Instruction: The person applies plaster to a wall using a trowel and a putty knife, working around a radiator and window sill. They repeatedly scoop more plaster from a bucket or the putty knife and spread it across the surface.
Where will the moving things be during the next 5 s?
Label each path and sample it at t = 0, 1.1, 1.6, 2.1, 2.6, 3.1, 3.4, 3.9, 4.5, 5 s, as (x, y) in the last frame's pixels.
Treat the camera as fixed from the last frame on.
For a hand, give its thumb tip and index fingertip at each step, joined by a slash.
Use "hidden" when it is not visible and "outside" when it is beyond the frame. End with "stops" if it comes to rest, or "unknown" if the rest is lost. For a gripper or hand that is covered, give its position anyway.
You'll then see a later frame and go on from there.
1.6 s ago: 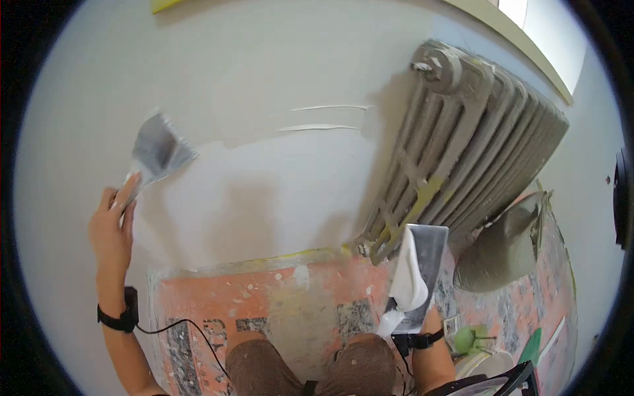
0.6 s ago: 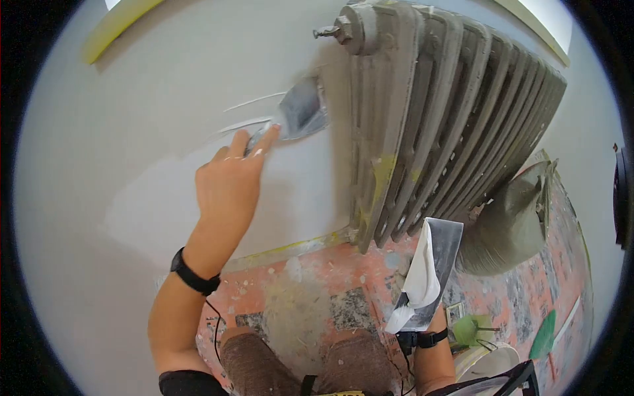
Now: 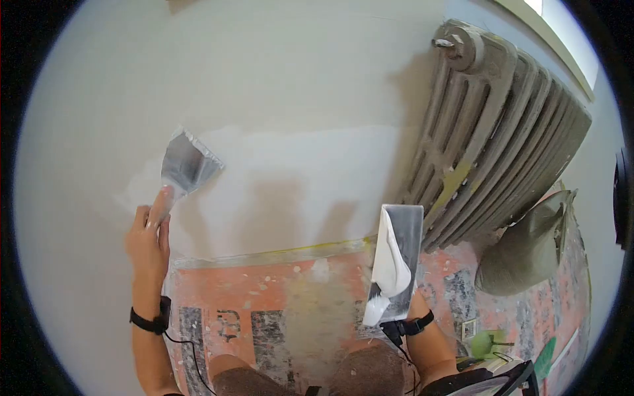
wide metal putty knife: (184, 170) (282, 245) (267, 274) (274, 286) (249, 263) (257, 269) (253, 271) (220, 277) (261, 259) (263, 256)
rectangular plastering trowel: (395, 264) (311, 258) (381, 238) (332, 252) (362, 193) (381, 112) (308, 86) (154, 174) (277, 271) (332, 243)
left hand: (168, 218)/(169, 190) (240, 258)/(250, 242) (258, 302)/(252, 288) (265, 313)/(259, 298) (252, 297)/(246, 294) (258, 302)/(252, 296) (251, 299)/(250, 294) (222, 307)/(222, 301) (238, 275)/(234, 260) (238, 275)/(243, 260)
right hand: (395, 262)/(384, 262) (307, 242)/(296, 234) (378, 235)/(365, 217) (337, 250)/(320, 237) (372, 199)/(369, 205) (414, 106)/(396, 125) (323, 64)/(312, 92) (157, 191)/(170, 173) (277, 257)/(267, 263) (331, 237)/(322, 241)

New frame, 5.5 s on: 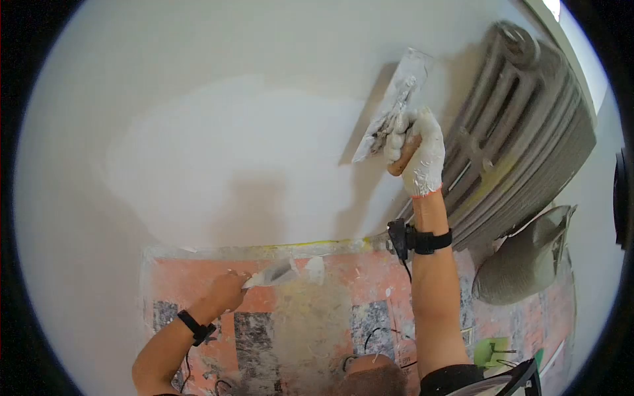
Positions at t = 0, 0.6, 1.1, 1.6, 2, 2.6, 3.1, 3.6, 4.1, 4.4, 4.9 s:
wide metal putty knife: (273, 274) (235, 293) (215, 307) (259, 306) (266, 307) (256, 289) (189, 285) (195, 275) (300, 275) (322, 265) (267, 246)
rectangular plastering trowel: (392, 107) (99, 140) (89, 165) (385, 105) (425, 160) (146, 110) (83, 190) (187, 190) (388, 221) (352, 274) hidden
left hand: (245, 289)/(248, 276) (218, 313)/(221, 298) (202, 324)/(207, 307) (244, 320)/(242, 316) (263, 318)/(260, 315) (246, 304)/(250, 293) (186, 310)/(187, 302) (192, 314)/(199, 299) (294, 310)/(282, 305) (315, 297)/(306, 284) (264, 251)/(267, 238)
right hand: (412, 107)/(394, 131) (96, 154)/(108, 146) (88, 191)/(96, 184) (379, 119)/(374, 129) (442, 167)/(422, 172) (141, 102)/(157, 130) (83, 200)/(94, 184) (184, 193)/(190, 180) (384, 229)/(381, 214) (356, 261)/(351, 257) unknown

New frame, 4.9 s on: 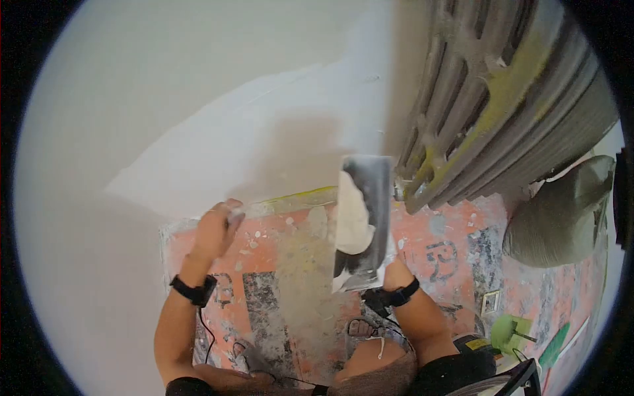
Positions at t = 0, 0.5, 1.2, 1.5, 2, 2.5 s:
wide metal putty knife: (236, 211) (244, 135) (343, 103) (311, 127) (299, 171) (249, 256)
rectangular plastering trowel: hidden hidden hidden hidden (363, 213) (273, 86)
left hand: (233, 217)/(235, 202) (215, 171)/(218, 168) (310, 127)/(305, 127) (287, 146)/(285, 142) (278, 192)/(274, 187) (232, 262)/(231, 260)

